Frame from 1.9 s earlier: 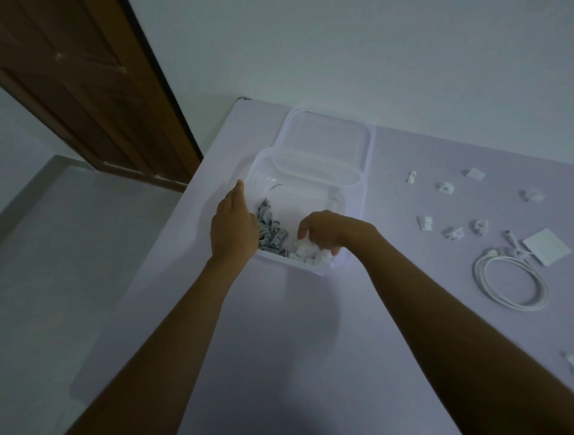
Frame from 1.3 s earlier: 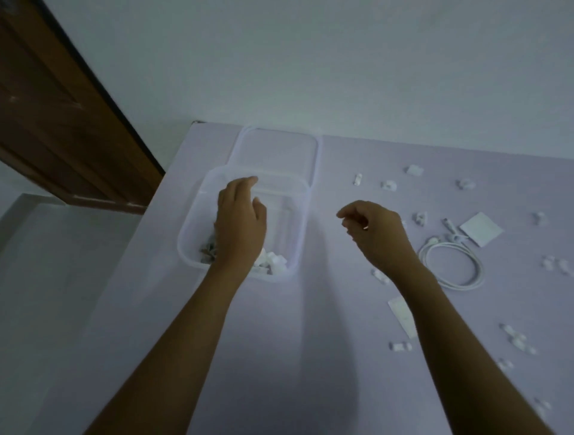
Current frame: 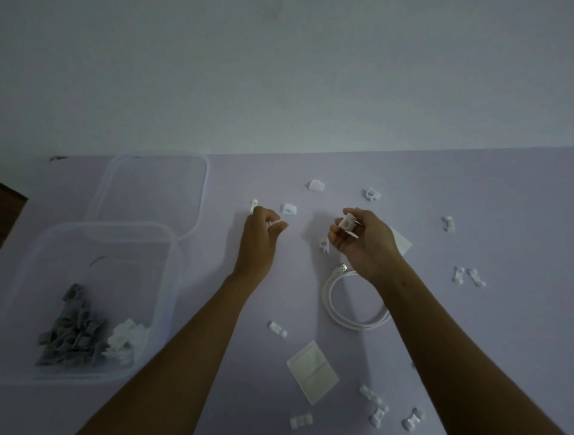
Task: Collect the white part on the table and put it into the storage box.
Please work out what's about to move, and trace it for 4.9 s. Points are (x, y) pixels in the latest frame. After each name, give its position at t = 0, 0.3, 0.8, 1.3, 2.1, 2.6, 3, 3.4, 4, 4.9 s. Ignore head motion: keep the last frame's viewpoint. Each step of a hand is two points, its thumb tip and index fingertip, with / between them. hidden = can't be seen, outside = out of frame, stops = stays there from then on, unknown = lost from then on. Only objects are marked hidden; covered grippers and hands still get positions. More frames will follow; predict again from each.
white square cable clamp: (325, 245) (325, 245) (345, 222) hidden hidden hidden hidden hidden hidden hidden
white square cable clamp: (371, 195) (371, 195) (371, 195) (371, 195) (371, 195) (371, 195) (373, 191) (391, 207) (310, 305) (179, 311)
white square cable clamp: (362, 263) (362, 263) (362, 263) (362, 263) (378, 238) (409, 199) hidden hidden hidden hidden
left hand: (286, 217)/(276, 221) (282, 202)/(280, 193) (295, 204)/(287, 202) (312, 199)/(301, 204) (327, 185)/(319, 179) (332, 183)/(321, 181) (334, 191)/(327, 197) (334, 218)/(329, 226) (245, 299)/(246, 304) (162, 312)/(165, 313)
right hand: (350, 211)/(345, 214) (332, 220)/(335, 219) (349, 220)/(346, 219) (367, 245)/(373, 247) (370, 233)/(373, 245) (404, 182)/(401, 188) (373, 192)/(380, 189) (389, 208)/(384, 215) (307, 310)/(290, 310) (174, 312)/(170, 306)

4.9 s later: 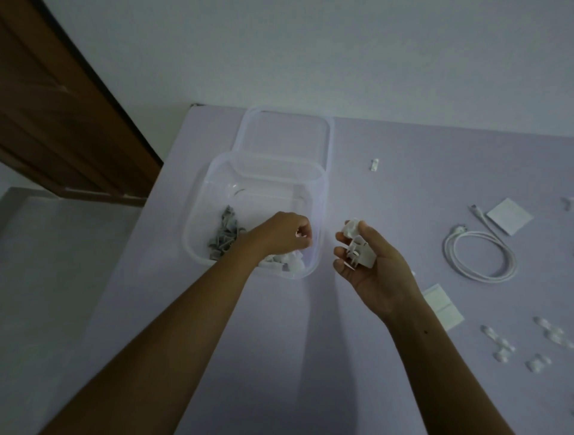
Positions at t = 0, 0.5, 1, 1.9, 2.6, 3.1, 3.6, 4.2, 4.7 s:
narrow white cable clip: (494, 336) (494, 336) (494, 336) (494, 336) (494, 336) (494, 336) (494, 336) (494, 336) (502, 325)
narrow white cable clip: (538, 362) (538, 362) (538, 362) (538, 362) (538, 362) (538, 362) (538, 362) (538, 362) (550, 361)
left hand: (309, 237)/(306, 240) (297, 210)/(306, 219) (218, 193)/(223, 182) (208, 220)/(205, 192) (294, 207)/(298, 186) (410, 270)/(415, 257) (411, 273)/(406, 268) (501, 333)/(500, 319) (501, 324)/(497, 318)
right hand: (357, 224)/(341, 224) (348, 227)/(335, 227) (278, 237)/(279, 234) (297, 225)/(278, 232) (424, 226)/(406, 216) (440, 337)/(440, 327) (432, 344)/(433, 344) (543, 357)/(540, 345) (551, 357)/(554, 358)

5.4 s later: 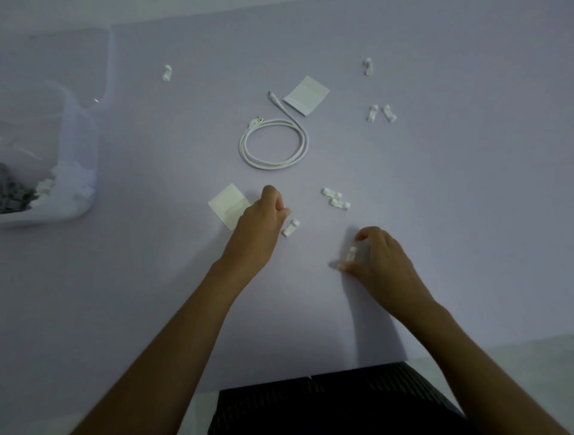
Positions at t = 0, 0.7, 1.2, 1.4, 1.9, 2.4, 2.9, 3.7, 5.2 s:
narrow white cable clip: (352, 255) (362, 228) hidden hidden hidden hidden hidden hidden hidden
narrow white cable clip: (340, 204) (340, 204) (340, 204) (341, 204) (382, 191) hidden hidden hidden hidden
left hand: (278, 218)/(277, 212) (301, 212)/(288, 214) (299, 163)/(293, 176) (317, 169)/(303, 177) (345, 199)/(333, 183) (353, 146)/(341, 156) (374, 86)/(357, 101) (375, 114)/(364, 99) (322, 46)/(320, 61)
right hand: (338, 260)/(354, 240) (364, 216)/(356, 207) (357, 184)/(360, 199) (335, 203)/(351, 201) (386, 191)/(382, 199) (421, 126)/(432, 145) (438, 85)/(446, 107) (388, 116)/(392, 98) (361, 58)/(382, 62)

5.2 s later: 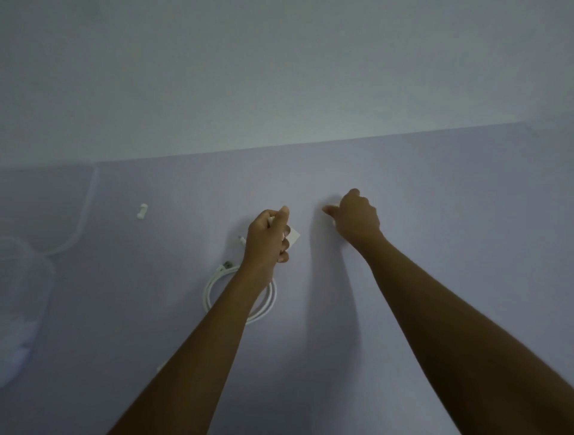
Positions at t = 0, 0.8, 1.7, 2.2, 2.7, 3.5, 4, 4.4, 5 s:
left hand: (286, 209)/(283, 225) (139, 206)/(132, 220) (147, 203)/(139, 215) (118, 215)/(120, 229) (1, 223)/(7, 239) outside outside outside outside
right hand: (327, 206)/(349, 207) (242, 188)/(234, 208) (203, 201)/(205, 203) (187, 225)/(180, 218) (133, 245)/(119, 242) outside outside outside outside

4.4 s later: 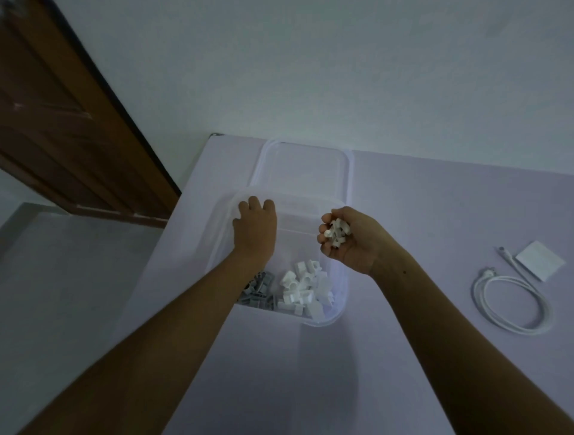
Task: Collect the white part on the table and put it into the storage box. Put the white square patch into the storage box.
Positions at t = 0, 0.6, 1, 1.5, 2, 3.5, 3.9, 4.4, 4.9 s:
white square patch: (540, 260) (540, 260) (540, 260) (540, 260) (540, 260) (540, 260) (528, 254) (538, 254) (418, 243)
white square patch with center seam: (477, 357) (477, 357) (477, 357) (477, 357) (477, 357) (485, 366) (498, 355) (510, 325) (375, 266)
left hand: (259, 233)/(261, 213) (224, 209)/(226, 189) (226, 217)/(229, 197) (226, 218)/(229, 198) (223, 218)/(222, 194) (488, 367)/(466, 337) (505, 361)/(489, 343) (515, 333)/(507, 322) (373, 275)/(360, 267)
right hand: (330, 216)/(326, 223) (280, 230)/(277, 228) (264, 226)/(261, 228) (269, 227)/(266, 224) (283, 215)/(274, 213) outside/(573, 274) (527, 269)/(568, 245) (573, 256)/(566, 252) (446, 235)/(435, 240)

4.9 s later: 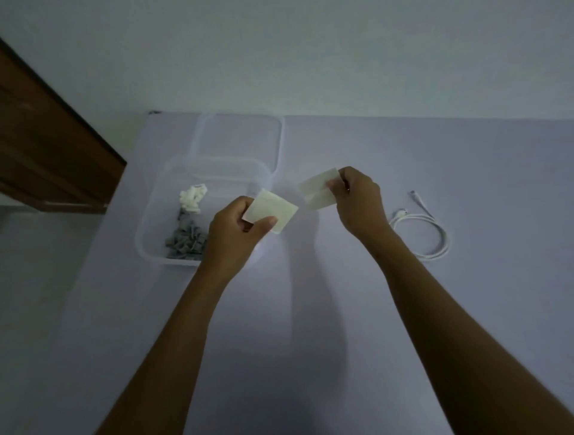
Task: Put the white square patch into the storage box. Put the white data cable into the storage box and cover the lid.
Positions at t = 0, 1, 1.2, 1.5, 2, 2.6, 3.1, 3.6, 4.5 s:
white coiled data cable: (421, 235) (421, 235) (421, 235) (421, 235) (421, 235) (421, 235) (421, 235) (415, 237) (447, 257)
white square patch: (320, 189) (243, 206) (243, 206) (243, 206) hidden hidden hidden hidden hidden
white square patch with center seam: (271, 211) (186, 210) (188, 205) (227, 195) (248, 202) (245, 204) stops
left hand: (265, 217)/(256, 212) (170, 204)/(168, 202) (175, 197)/(174, 198) (216, 192)/(213, 195) (241, 197)/(234, 206) (259, 171)/(260, 170) (383, 224)/(366, 234) (386, 231)/(373, 228) (437, 232)/(420, 213)
right hand: (333, 177)/(328, 184) (252, 173)/(240, 179) (251, 167)/(245, 171) (271, 148)/(268, 151) (323, 183)/(314, 180) (375, 212)/(367, 209) (460, 234)/(454, 233) (447, 232)/(445, 228) (488, 263)/(471, 241)

